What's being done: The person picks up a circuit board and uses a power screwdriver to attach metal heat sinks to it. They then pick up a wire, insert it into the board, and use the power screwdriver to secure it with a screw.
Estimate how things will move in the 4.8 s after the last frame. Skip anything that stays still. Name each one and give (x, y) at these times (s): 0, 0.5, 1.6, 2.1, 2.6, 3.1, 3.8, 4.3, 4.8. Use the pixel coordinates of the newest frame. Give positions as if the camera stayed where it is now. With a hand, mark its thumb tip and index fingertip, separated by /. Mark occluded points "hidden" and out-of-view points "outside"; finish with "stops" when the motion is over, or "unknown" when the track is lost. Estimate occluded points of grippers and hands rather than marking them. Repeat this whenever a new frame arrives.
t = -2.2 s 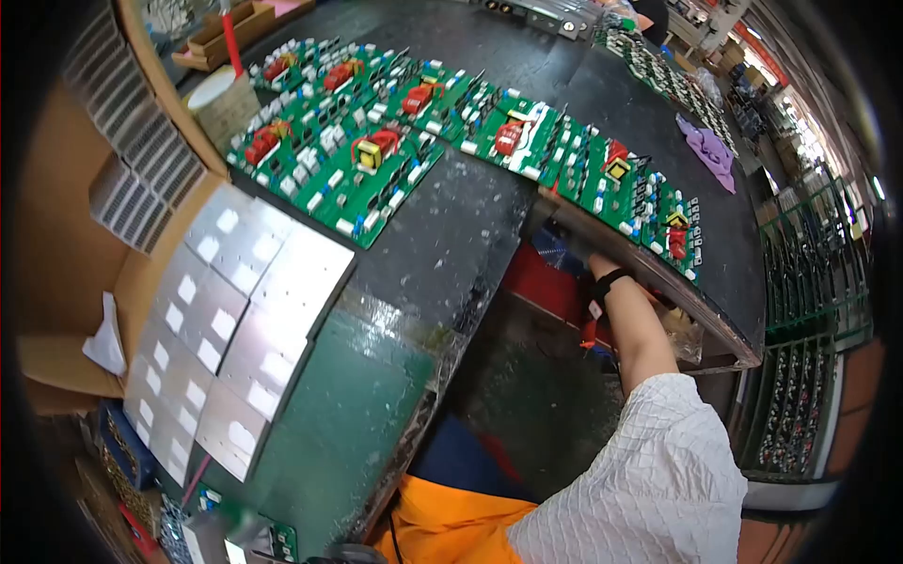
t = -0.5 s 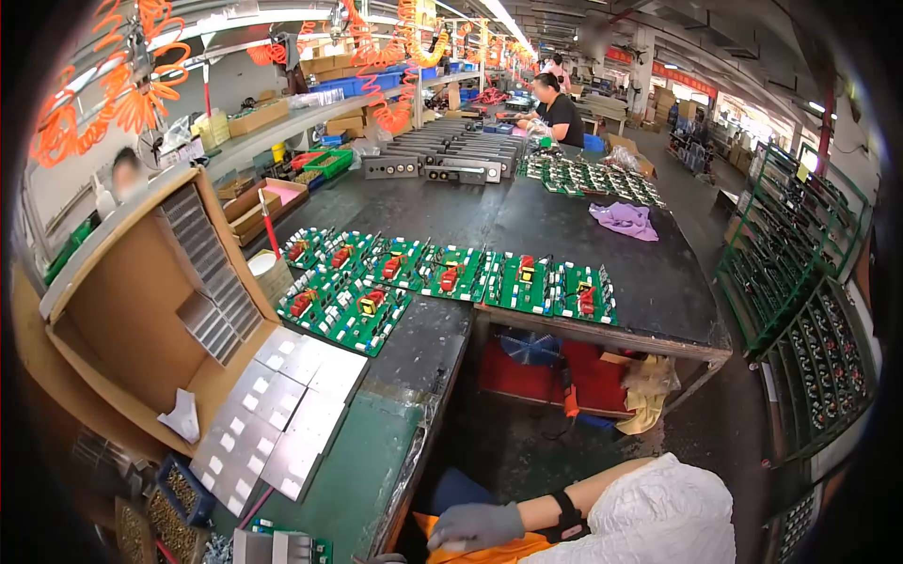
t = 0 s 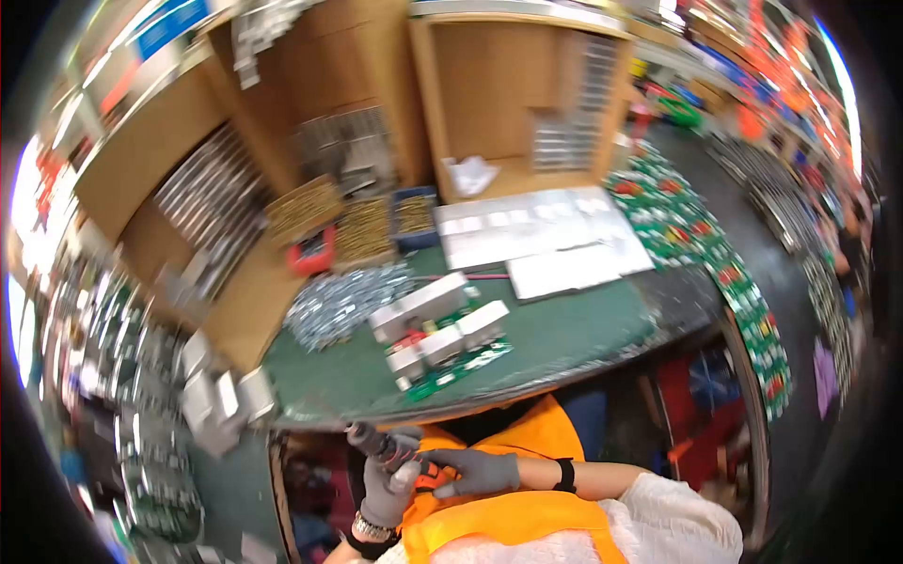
black and orange power screwdriver: (399, 457) (423, 449) (577, 403) (576, 389) (550, 386) (459, 428) (489, 424) (503, 421) (493, 430)
brass screw: hidden hidden hidden hidden hidden (353, 346) (402, 341) (432, 326) (415, 336)
left hand: (421, 469)/(409, 444) (408, 470)/(371, 423) (347, 340)/(345, 337) (391, 229)/(398, 224) (403, 211)/(405, 203) (341, 337)/(354, 340) (315, 336)/(306, 314) (303, 290)/(304, 290) (301, 298)/(301, 296)
right hand: (437, 498)/(416, 464) (464, 483)/(443, 463) (611, 419)/(555, 431) (606, 399)/(556, 416) (570, 431)/(536, 409) (475, 480)/(471, 438) (505, 479)/(494, 445) (518, 480)/(508, 441) (505, 487)/(499, 452)

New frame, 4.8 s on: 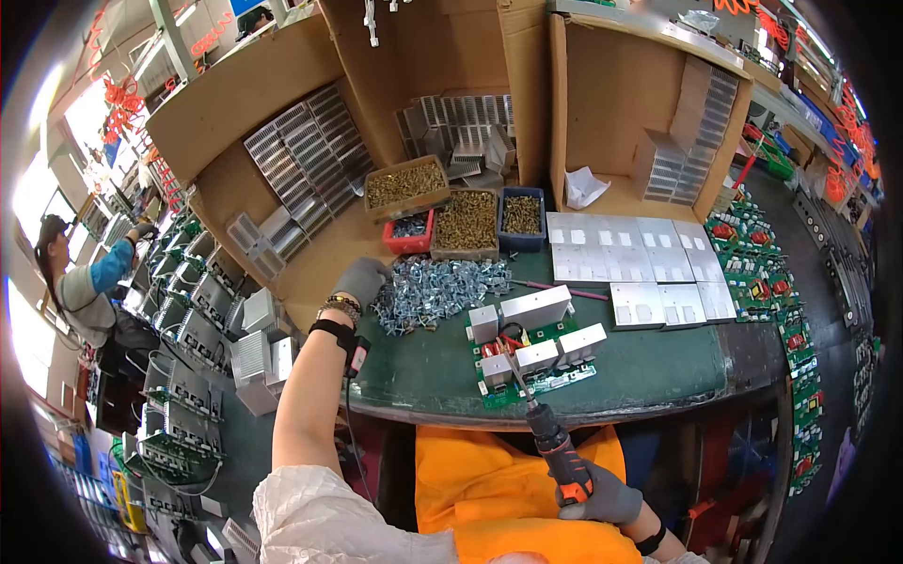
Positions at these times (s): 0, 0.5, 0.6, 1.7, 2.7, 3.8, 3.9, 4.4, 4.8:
black and orange power screwdriver: (560, 454) (557, 459) (557, 458) (547, 454) (565, 483) (537, 485) (536, 485) (532, 484) (547, 482)
brass screw: (505, 343) (505, 352) (504, 351) (478, 330) (506, 386) (501, 384) (502, 383) (501, 384) hidden
left hand: (386, 277)/(385, 275) (391, 263)/(385, 262) (390, 262)/(386, 264) (415, 265)/(418, 260) (492, 398)/(503, 347) (490, 384)/(507, 347) stops
right hand: (557, 514)/(557, 476) (552, 520)/(555, 479) (551, 521)/(554, 479) (542, 518)/(544, 470) (558, 536)/(573, 500) (527, 536)/(533, 513) (527, 535)/(532, 513) (524, 533)/(526, 511) (549, 532)/(547, 513)

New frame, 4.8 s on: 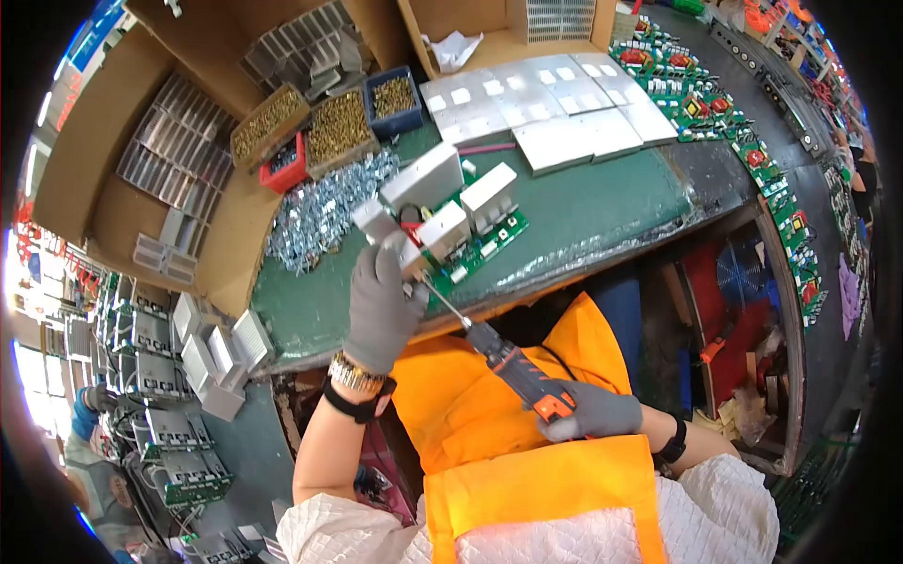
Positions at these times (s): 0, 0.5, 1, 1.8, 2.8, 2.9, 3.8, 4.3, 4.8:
black and orange power screwdriver: (519, 374) (607, 333) (613, 283) (580, 272) (513, 332) (522, 328) (574, 292) (545, 304) (553, 325)
brass screw: hidden hidden hidden hidden (384, 228) (400, 237) (491, 169) (448, 183) (443, 204)
left hand: (411, 283)/(400, 234) (379, 192)/(380, 149) (393, 115)/(400, 106) (411, 88)/(411, 83) (367, 217)/(382, 209) (345, 191)/(351, 169) (306, 171)/(310, 167) (262, 252)/(262, 246) (281, 249)/(279, 238)
right hand: (543, 435)/(536, 410) (631, 386)/(594, 364) (647, 342)/(581, 299) (588, 363)/(564, 290) (539, 399)/(525, 345) (545, 397)/(529, 343) (588, 375)/(565, 318) (566, 387)/(541, 330) (573, 401)/(552, 346)

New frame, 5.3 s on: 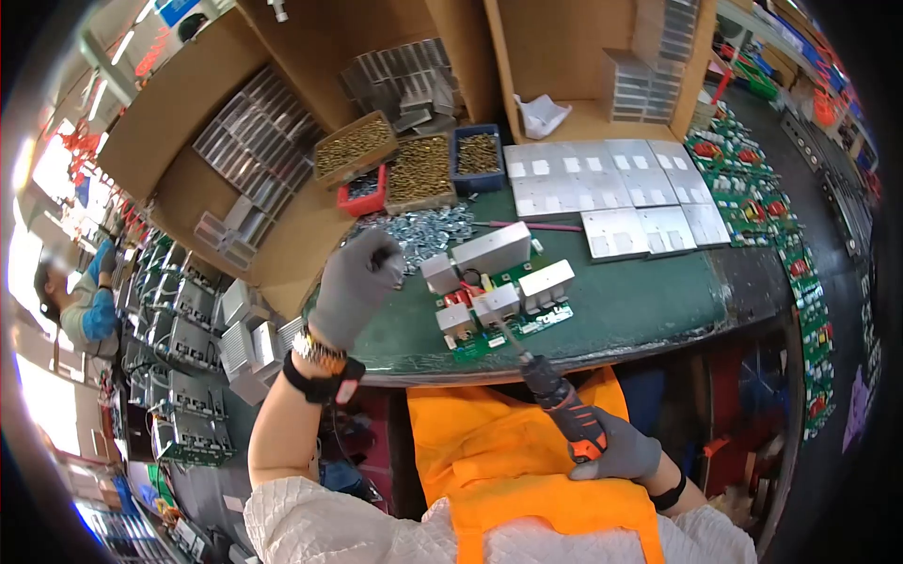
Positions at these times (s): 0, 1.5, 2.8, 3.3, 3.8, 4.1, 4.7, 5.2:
black and orange power screwdriver: (567, 412) (602, 409) (604, 408) (603, 418) (592, 417) (602, 420) (603, 428) (610, 407)
brass screw: (488, 307) (558, 309) hidden hidden hidden hidden hidden hidden
left hand: (392, 260)/(387, 254) (538, 309)/(541, 299) (550, 291)/(550, 245) (464, 166)/(453, 149) (469, 167)/(453, 158) (470, 168)/(462, 161) (466, 150)/(466, 148) (528, 192)/(535, 188)
right hand: (570, 475)/(569, 422) (599, 458)/(601, 432) (604, 460)/(599, 432) (602, 470)/(599, 437) (593, 471)/(584, 429) (602, 476)/(587, 438) (605, 484)/(595, 444) (610, 476)/(607, 419)

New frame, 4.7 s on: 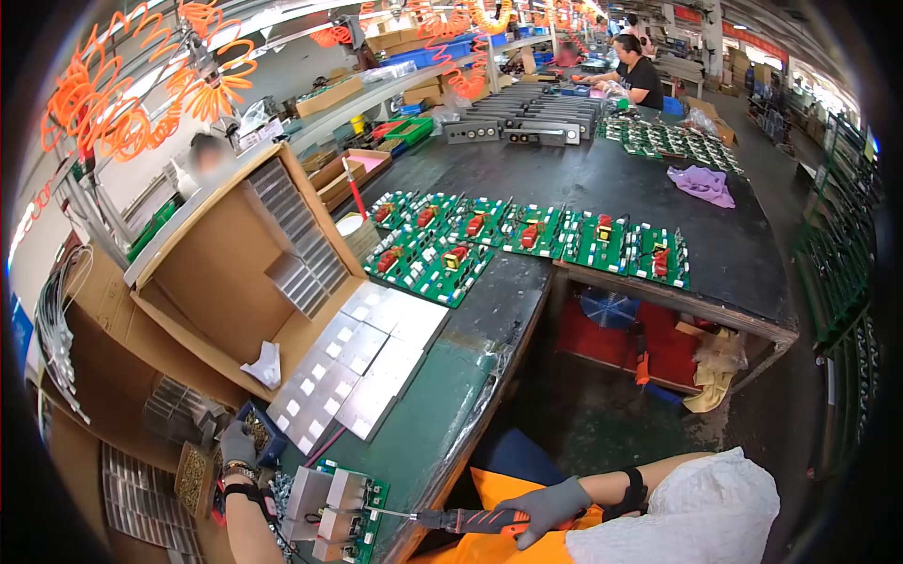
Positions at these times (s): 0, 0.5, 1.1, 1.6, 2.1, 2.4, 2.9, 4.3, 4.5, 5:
black and orange power screwdriver: (480, 522) (451, 517) (448, 530) (471, 526) (480, 511) (480, 511) (472, 510) (469, 520) stops
brass screw: hidden hidden (313, 522) (334, 517) (377, 499) (377, 499) (364, 497) (365, 496) (365, 497) hidden
left hand: (247, 435)/(246, 433) (265, 464)/(270, 454) (293, 519)/(314, 517) (335, 520)/(335, 513) (365, 514)/(323, 480) (356, 509)/(327, 488) (348, 503)/(323, 482) (357, 506)/(325, 479) (358, 506)/(324, 480) (367, 503)/(328, 479)
right hand: (520, 548)/(497, 528) (496, 552)/(466, 520) (486, 563)/(463, 528) (508, 554)/(487, 526) (510, 540)/(506, 513) (511, 540)/(507, 517) (502, 532)/(499, 521) (496, 550)/(491, 527) (495, 551)/(487, 531) (499, 549)/(492, 525)

